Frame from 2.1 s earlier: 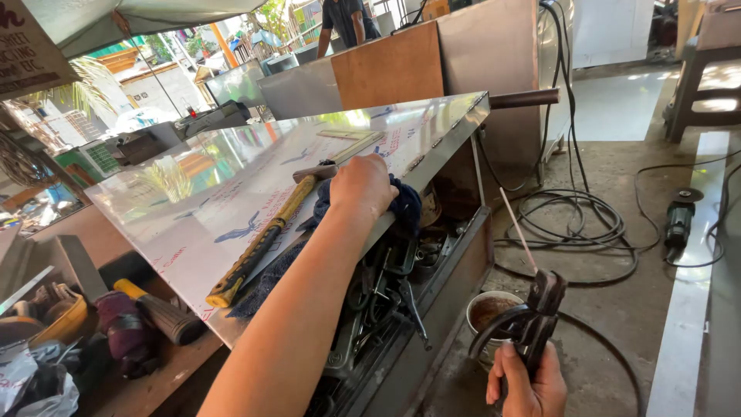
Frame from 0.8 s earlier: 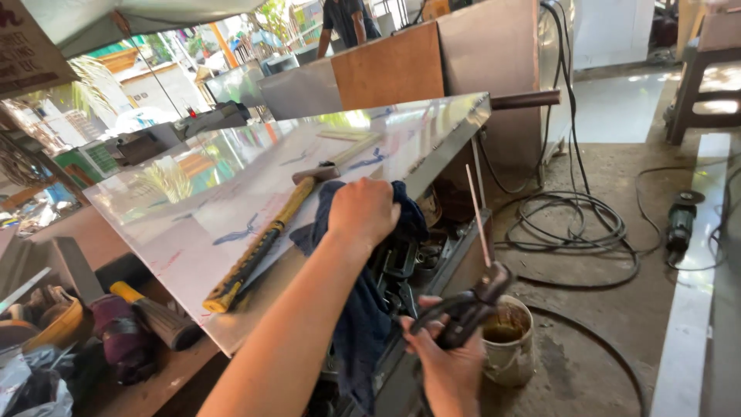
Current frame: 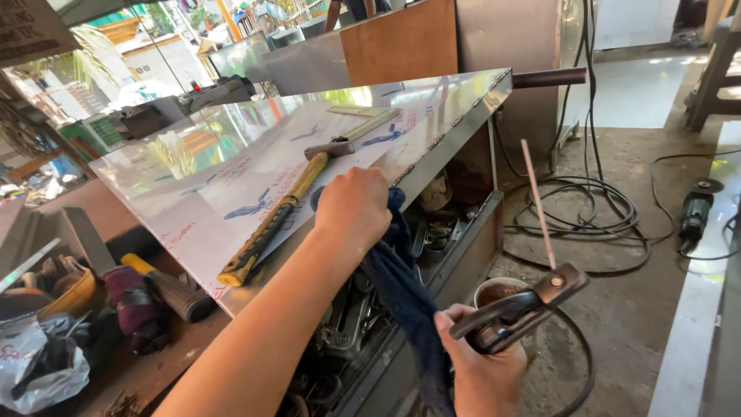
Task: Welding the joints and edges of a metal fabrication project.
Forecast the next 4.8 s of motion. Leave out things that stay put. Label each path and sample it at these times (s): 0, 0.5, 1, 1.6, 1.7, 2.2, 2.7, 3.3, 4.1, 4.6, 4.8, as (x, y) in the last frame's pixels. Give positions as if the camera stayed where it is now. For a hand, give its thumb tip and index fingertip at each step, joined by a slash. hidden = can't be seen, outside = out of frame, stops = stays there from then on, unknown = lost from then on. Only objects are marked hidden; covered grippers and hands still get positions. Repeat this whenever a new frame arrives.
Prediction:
dark blue cloth rag: (394, 278) (389, 267) (352, 310) (386, 283) (391, 272) (390, 248) (347, 160) (366, 201) (317, 214) (317, 214) (324, 211)
black welding electrode holder with rod: (521, 313) (496, 303) (465, 332) (519, 304) (519, 301) (563, 310) (573, 307) (580, 302) (534, 307) (525, 308) (523, 307)
left hand: (374, 210)/(374, 202) (386, 196)/(368, 184) (343, 257)/(329, 230) (363, 289)/(390, 223) (354, 260)/(386, 205) (352, 228)/(352, 214) (290, 121)/(287, 95) (382, 213)/(381, 189) (365, 211)/(364, 183) (372, 220)/(356, 175) (362, 223)/(359, 182)
right hand: (443, 320)/(453, 314) (428, 317)/(437, 316) (400, 350)/(413, 350) (445, 308)/(457, 302) (443, 309)/(454, 305) (486, 308)/(487, 302) (503, 305)/(505, 302) (504, 301)/(510, 301) (462, 317)/(471, 307) (456, 321)/(461, 313) (454, 323)/(457, 314)

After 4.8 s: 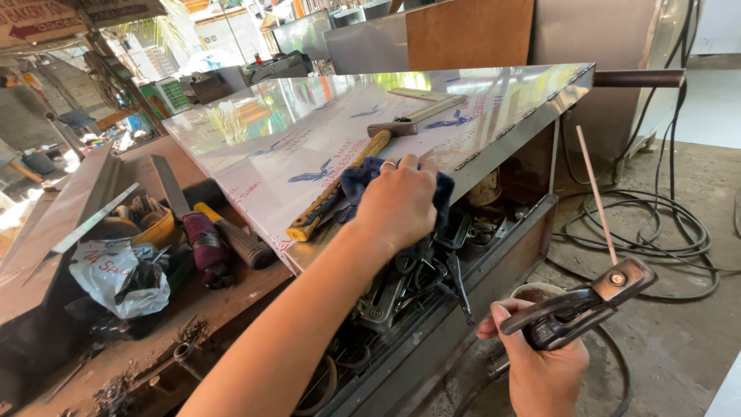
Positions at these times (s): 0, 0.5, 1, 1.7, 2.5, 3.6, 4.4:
dark blue cloth rag: (388, 188) (415, 198) (405, 208) (413, 202) (404, 209) (423, 198) (417, 181)
black welding electrode holder with rod: (577, 309) (567, 310) (573, 309) (576, 312) (589, 315) (590, 313) (623, 312)
left hand: (423, 203)/(426, 165) (428, 222)/(417, 172) (406, 203)/(415, 158) (429, 231)/(414, 164) (399, 219)/(414, 164) (419, 205)/(426, 160) (415, 182)/(398, 135)
right hand: (501, 313)/(505, 305) (497, 312)/(500, 309) (501, 313)/(503, 310) (502, 313)/(507, 309) (511, 317)/(517, 312) (513, 318)/(519, 313) (544, 307)/(553, 308)

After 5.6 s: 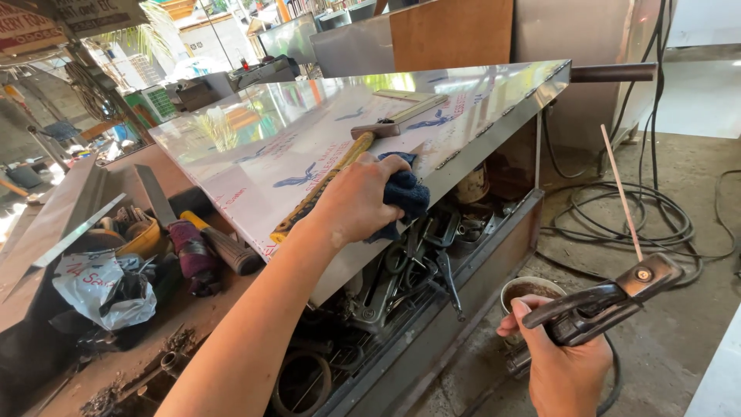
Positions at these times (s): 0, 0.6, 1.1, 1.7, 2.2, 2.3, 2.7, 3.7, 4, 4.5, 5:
dark blue cloth rag: (402, 192) (404, 191) (405, 191) (405, 191) (444, 170) (450, 165) (448, 168) (386, 194) (374, 187) (383, 186) (374, 187)
left hand: (400, 215)/(407, 172) (402, 216)/(406, 169) (402, 215)/(405, 168) (403, 216)/(405, 170) (442, 184)/(438, 144) (446, 178)/(443, 140) (435, 175)/(436, 137) (383, 208)/(386, 166) (366, 200)/(373, 161) (375, 202)/(377, 154) (368, 210)/(376, 166)

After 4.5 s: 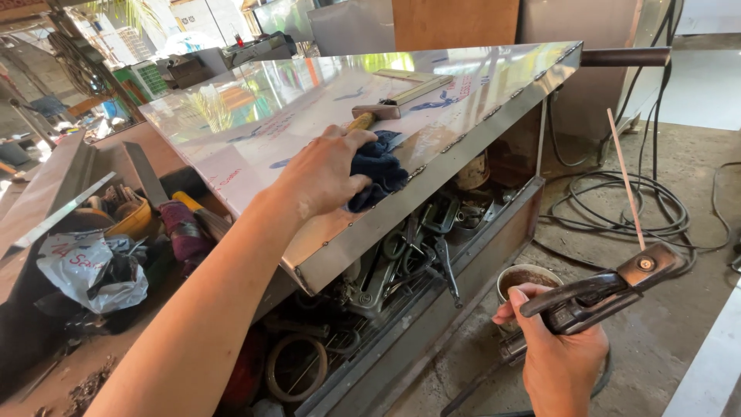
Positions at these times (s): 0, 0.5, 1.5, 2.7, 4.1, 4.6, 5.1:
dark blue cloth rag: (376, 169) (367, 170) (372, 155) (345, 165) stops
black welding electrode holder with rod: (600, 293) (596, 293) (584, 298) (583, 292) (614, 269) stops
left hand: (368, 186)/(371, 135) (361, 194)/(370, 148) (384, 173)/(365, 170) (502, 305)/(474, 297) unknown
right hand: (517, 297)/(523, 293) (514, 298)/(520, 293) (508, 301)/(510, 295) (507, 304)/(510, 295) (533, 293)/(539, 296) stops

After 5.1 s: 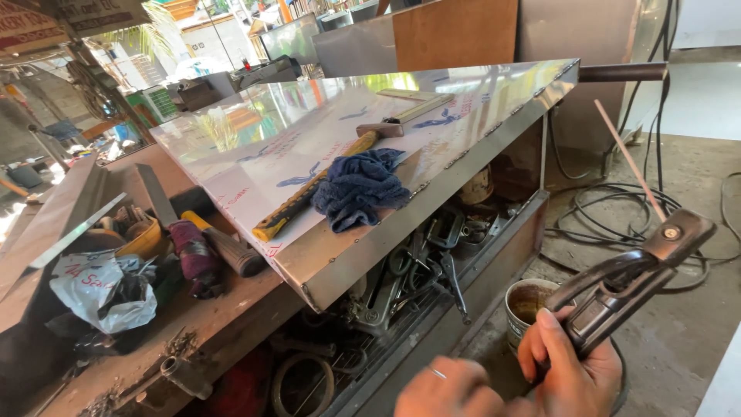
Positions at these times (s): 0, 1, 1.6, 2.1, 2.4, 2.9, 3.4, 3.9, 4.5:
dark blue cloth rag: (359, 189) (378, 176) (369, 172) (378, 181) (374, 180) (378, 181) (373, 184) (376, 183) (403, 196)
black welding electrode holder with rod: (625, 287) (624, 284) (616, 285) (611, 293) (607, 292) (606, 291) (603, 291) (598, 292) (590, 290)
right hand: (546, 315)/(552, 313) (544, 314)/(548, 317) (538, 318)/(542, 319) (536, 326)/(536, 325) (533, 327)/(532, 324) (533, 323)/(532, 322) (531, 323)/(528, 321) (528, 325)/(528, 327) (523, 324)/(524, 329)

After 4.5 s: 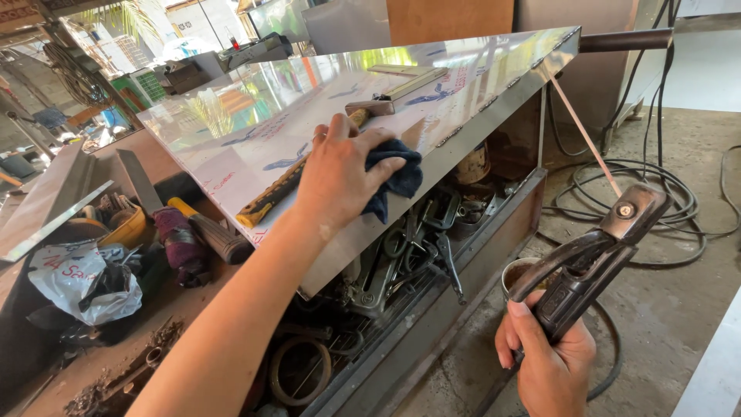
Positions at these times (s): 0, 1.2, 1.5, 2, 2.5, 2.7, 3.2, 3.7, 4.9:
dark blue cloth rag: (391, 171) (375, 163) (375, 160) (377, 159) (376, 157) (375, 158) (376, 158) (397, 139) (377, 183)
black welding electrode holder with rod: (588, 266) (595, 261) (595, 263) (598, 263) (596, 266) (595, 265) (592, 264) (612, 261) (604, 266)
left hand: (396, 161)/(387, 136) (417, 174)/(412, 139) (417, 174)/(411, 142) (418, 172)/(410, 141) (418, 172)/(410, 141) (419, 173)/(409, 142) (419, 171)/(409, 140) (441, 145)/(435, 125) (390, 199)/(387, 160)
right hand: (517, 303)/(518, 308) (520, 302)/(523, 305) (520, 302)/(522, 305) (521, 301)/(524, 301) (520, 302)/(523, 302) (520, 301)/(521, 301) (518, 302)/(518, 302) (531, 300)/(535, 301) (527, 304)/(529, 306)

